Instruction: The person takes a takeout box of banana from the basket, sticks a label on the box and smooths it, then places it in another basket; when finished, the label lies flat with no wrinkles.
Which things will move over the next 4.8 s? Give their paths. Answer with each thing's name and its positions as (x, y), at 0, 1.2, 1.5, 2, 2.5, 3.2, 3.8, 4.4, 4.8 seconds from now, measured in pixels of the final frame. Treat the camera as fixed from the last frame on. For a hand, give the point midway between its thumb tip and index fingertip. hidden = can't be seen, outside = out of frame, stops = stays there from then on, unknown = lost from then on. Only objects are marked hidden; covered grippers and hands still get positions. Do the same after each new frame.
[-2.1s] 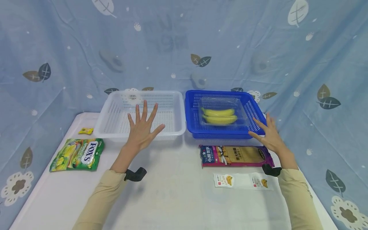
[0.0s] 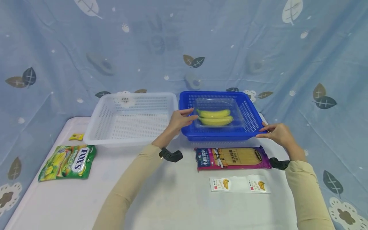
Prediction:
left hand: (197, 112) (203, 107) (205, 110) (208, 111) (210, 114) (209, 113) (206, 113) (200, 114) (196, 116)

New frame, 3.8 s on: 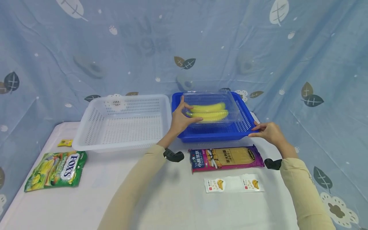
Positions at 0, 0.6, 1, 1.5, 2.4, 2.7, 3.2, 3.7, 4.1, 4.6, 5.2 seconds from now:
clear plastic box of bananas: (211, 109) (207, 110) (204, 114) (203, 117) (202, 142) (198, 154) (178, 173) (151, 180) (144, 179) (142, 174) (139, 174)
left hand: (198, 114) (193, 115) (189, 117) (186, 122) (180, 146) (175, 170) (154, 195) (128, 201) (121, 200) (118, 194) (114, 193)

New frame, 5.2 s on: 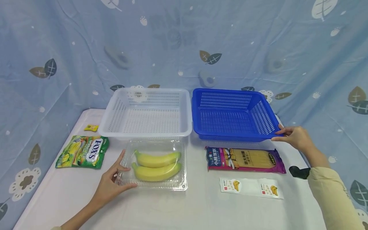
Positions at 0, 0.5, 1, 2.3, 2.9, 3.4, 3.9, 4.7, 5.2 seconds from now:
left hand: (132, 180) (131, 177) (132, 173) (228, 184) stops
right hand: (276, 138) (277, 139) (276, 137) (249, 180) (244, 185) (241, 187) (241, 187) (240, 189) (246, 182)

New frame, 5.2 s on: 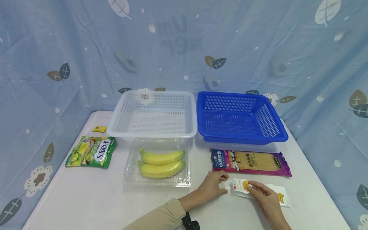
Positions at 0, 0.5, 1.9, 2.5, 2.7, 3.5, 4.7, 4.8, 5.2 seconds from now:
white banana label sticker: (241, 186) (247, 181) (229, 174) (217, 173) (212, 173) (197, 168) (171, 156) (170, 155) (166, 154)
left hand: (230, 187) (232, 189) (144, 172) stops
right hand: (250, 185) (255, 182) (239, 176) (224, 173) (220, 173) (205, 168) (179, 156) (178, 155) (171, 152)

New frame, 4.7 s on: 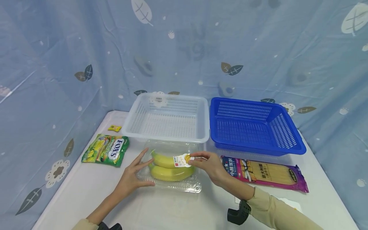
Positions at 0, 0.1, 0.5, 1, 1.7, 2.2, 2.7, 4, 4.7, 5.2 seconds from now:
white banana label sticker: (182, 160) (181, 159) (178, 158) (174, 159) stops
right hand: (190, 161) (189, 159) (182, 156) (176, 156) (173, 157) (172, 154) (172, 153) (171, 159) (174, 168) (186, 173)

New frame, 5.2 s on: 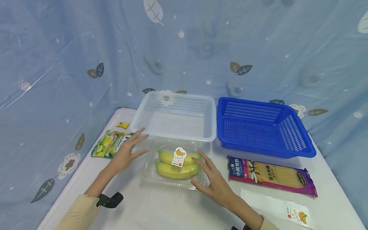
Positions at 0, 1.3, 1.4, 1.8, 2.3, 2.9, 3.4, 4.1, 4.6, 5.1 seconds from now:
clear plastic box of bananas: (178, 164) (176, 162) (176, 162) (176, 162) (176, 163) (175, 166) (176, 163) (177, 150) (179, 138) (177, 127)
white banana label sticker: (179, 157) (178, 157) (178, 156) (178, 157) (180, 158) (178, 160) (179, 155) (182, 139) (182, 130) (180, 119)
left hand: (148, 145) (142, 134) (141, 133) (139, 132) stops
right hand: (192, 171) (188, 175) (188, 175) (188, 177) (191, 181) (192, 184) (195, 179) (198, 160) (197, 148) (193, 136)

